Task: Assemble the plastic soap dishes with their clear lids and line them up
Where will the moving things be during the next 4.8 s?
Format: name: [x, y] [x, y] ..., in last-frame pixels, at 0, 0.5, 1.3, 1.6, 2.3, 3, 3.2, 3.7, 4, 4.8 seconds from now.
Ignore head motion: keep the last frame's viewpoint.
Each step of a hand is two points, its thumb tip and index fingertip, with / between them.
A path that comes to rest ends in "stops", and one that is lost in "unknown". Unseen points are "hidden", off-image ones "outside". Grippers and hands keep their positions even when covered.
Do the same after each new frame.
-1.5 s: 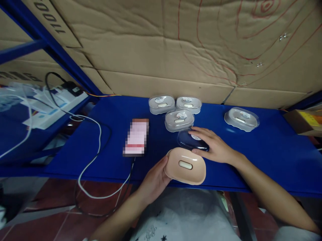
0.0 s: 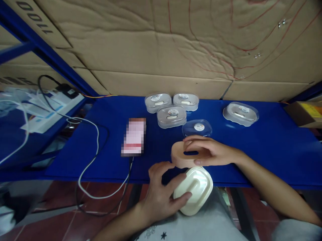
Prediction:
peach soap dish shell: [188, 155] [193, 141] [193, 135] [192, 135] [175, 153] [175, 154] [175, 157] [173, 155] [172, 153] [174, 157]
cream soap dish base: [194, 191] [193, 184] [176, 159] [178, 163] [171, 168] [173, 170] [173, 166] [173, 156] stops
clear lid with sticker: [197, 129] [197, 129] [197, 129] [197, 129] [197, 129] [197, 129] [197, 129] [197, 129] [197, 129] [200, 120]
left hand: [186, 194]/[188, 178] [184, 184]/[193, 172] [163, 156]/[169, 146] [163, 156]/[170, 152] [158, 153]/[171, 148] [159, 151]/[173, 147] [157, 149]/[174, 147] [158, 151]/[169, 144] [156, 149]/[169, 145] [157, 152]/[165, 147]
right hand: [195, 166]/[185, 153] [198, 165]/[186, 149] [191, 169]/[183, 137] [196, 144]/[189, 138] [183, 172]/[177, 162] [187, 171]/[182, 162] [184, 175]/[178, 170] [183, 172]/[177, 165] [185, 168]/[176, 158] [198, 135]/[197, 115]

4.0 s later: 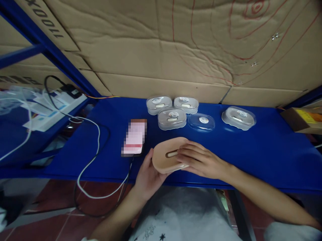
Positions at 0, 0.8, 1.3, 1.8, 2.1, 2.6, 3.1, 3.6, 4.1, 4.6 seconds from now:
peach soap dish shell: [171, 154] [175, 158] [175, 162] [174, 160] [175, 161] [173, 159] [185, 147] [211, 113] stops
cream soap dish base: [172, 156] [174, 157] [178, 161] hidden hidden hidden hidden hidden hidden hidden
clear lid with sticker: [201, 122] [199, 123] [195, 133] [177, 159] [177, 159] [176, 158] [186, 144] [212, 110] stops
gray soap dish shell: [238, 118] [238, 118] [238, 118] [238, 118] [238, 118] [238, 118] [238, 118] [238, 118] [235, 117] [180, 156]
clear lid with sticker: [240, 116] [240, 116] [240, 116] [240, 116] [240, 116] [240, 116] [240, 116] [240, 116] [236, 115] [182, 152]
left hand: [155, 150]/[169, 147] [157, 153]/[165, 148] [162, 154]/[168, 152] [160, 151]/[175, 150] [161, 151]/[175, 151] [160, 151]/[174, 149] [160, 150]/[173, 145] [164, 155]/[177, 151] [167, 158]/[179, 153] [163, 152]/[177, 149]
right hand: [184, 169]/[175, 159] [197, 137]/[197, 118] [195, 143]/[193, 126] [183, 179]/[176, 158] [184, 179]/[176, 159] [183, 176]/[173, 159] [191, 160]/[183, 141] [219, 121]/[218, 106] [233, 125]/[242, 108] [185, 179]/[179, 140]

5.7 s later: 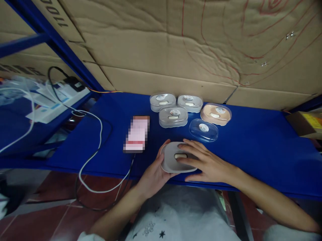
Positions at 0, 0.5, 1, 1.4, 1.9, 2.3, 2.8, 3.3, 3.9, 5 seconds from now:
gray soap dish shell: [179, 157] [181, 159] [191, 138] [196, 133] [198, 134] [195, 132] [175, 154] [178, 156] [180, 161] [179, 161]
cream soap dish base: [180, 157] [162, 169] [179, 160] [180, 161] [173, 161] [173, 156] [175, 156] [177, 155] hidden hidden
clear lid with sticker: [204, 130] [204, 130] [204, 130] [204, 130] [204, 130] [204, 130] [204, 130] [211, 121] [186, 153] [182, 159]
left hand: [164, 152]/[168, 141] [179, 178]/[168, 144] [179, 179]/[169, 145] [176, 173]/[178, 151] [157, 152]/[173, 145] [154, 147]/[171, 143] [158, 149]/[170, 146] [160, 149]/[169, 145] [162, 151]/[179, 150] [161, 149]/[178, 149]
right hand: [187, 181]/[178, 161] [190, 180]/[181, 160] [193, 150]/[190, 136] [191, 163]/[186, 144] [186, 176]/[181, 169] [194, 143]/[190, 134] [181, 173]/[173, 161] [205, 128]/[206, 115] [191, 173]/[184, 145] [181, 175]/[173, 159]

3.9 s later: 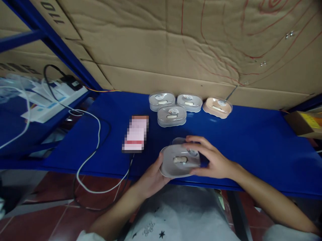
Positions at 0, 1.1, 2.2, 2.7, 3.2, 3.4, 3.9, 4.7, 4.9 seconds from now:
gray soap dish shell: [180, 161] [178, 161] [177, 161] [195, 134] [203, 125] [213, 120] stops
clear lid with sticker: [185, 153] [180, 159] [179, 159] [196, 132] [204, 123] [213, 117] stops
gray soap dish shell: [172, 116] [172, 116] [172, 116] [172, 116] [172, 116] [169, 117] [182, 157] stops
cream soap dish base: hidden hidden hidden hidden hidden hidden hidden [180, 155] [168, 170]
clear lid with sticker: [172, 114] [172, 114] [172, 114] [172, 114] [172, 114] [170, 114] [183, 154] [183, 118] [183, 118]
left hand: [161, 151]/[178, 150] [160, 149]/[177, 149] [161, 149]/[177, 149] [166, 150]/[175, 142] [174, 159]/[180, 153] [172, 161]/[177, 153] [181, 174]/[171, 146] [178, 168]/[168, 144] [178, 169]/[168, 144]
right hand: [190, 173]/[184, 145] [181, 175]/[173, 159] [180, 182]/[171, 159] [195, 145]/[193, 127] [192, 133]/[187, 116] [175, 127]/[170, 110] [188, 170]/[180, 150] [188, 168]/[182, 153] [185, 174]/[180, 158]

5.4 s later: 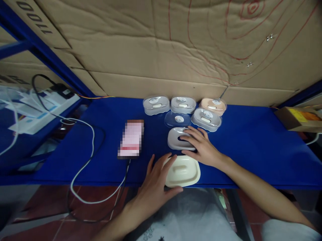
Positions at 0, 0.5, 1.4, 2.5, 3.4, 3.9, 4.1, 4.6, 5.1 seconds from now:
gray soap dish shell: [182, 139] [184, 140] [181, 140] [170, 160] [176, 167] [171, 161] stops
cream soap dish base: [182, 171] [181, 174] [181, 183] [170, 161] [176, 165] hidden hidden hidden hidden
clear lid with sticker: [178, 120] [178, 120] [178, 120] [178, 120] [183, 135] [172, 158] stops
left hand: [176, 185]/[177, 157] [179, 190]/[158, 163] [166, 160]/[180, 162] [162, 162]/[170, 151] [164, 155]/[169, 155] [155, 150]/[170, 148] [155, 151]/[169, 149] [154, 150]/[171, 148] [153, 151]/[172, 150]
right hand: [183, 152]/[180, 139] [190, 166]/[179, 164] [188, 154]/[182, 143] [179, 177]/[169, 170] [185, 144]/[184, 127] [178, 177]/[170, 151] [178, 174]/[171, 152] [180, 178]/[169, 162] [179, 182]/[169, 162]

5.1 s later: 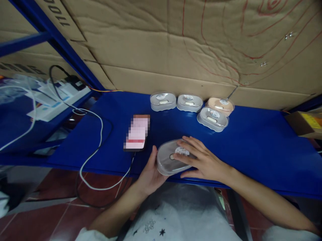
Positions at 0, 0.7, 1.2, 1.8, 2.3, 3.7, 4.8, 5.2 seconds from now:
gray soap dish shell: [212, 120] [212, 120] [212, 120] [212, 120] [211, 124] [198, 154] [207, 135] [184, 155]
cream soap dish base: hidden hidden hidden hidden hidden [187, 170] [184, 159] [180, 169]
gray soap dish shell: [175, 158] [180, 152] [176, 157] [178, 129] [179, 123] stops
clear lid with sticker: [176, 155] [180, 149] [178, 160] [179, 126] [179, 120] stops
left hand: [158, 145]/[176, 146] [166, 149]/[176, 144] [177, 177]/[173, 161] [174, 162]/[163, 140] [178, 166]/[179, 151] [188, 180]/[181, 150] [176, 159]/[180, 155] [166, 148]/[181, 150]
right hand: [182, 177]/[173, 157] [186, 167]/[178, 146] [188, 161]/[179, 163] [181, 140]/[176, 119] [209, 132]/[209, 117] [203, 171]/[197, 158] [212, 147]/[208, 134] [198, 168]/[187, 160]

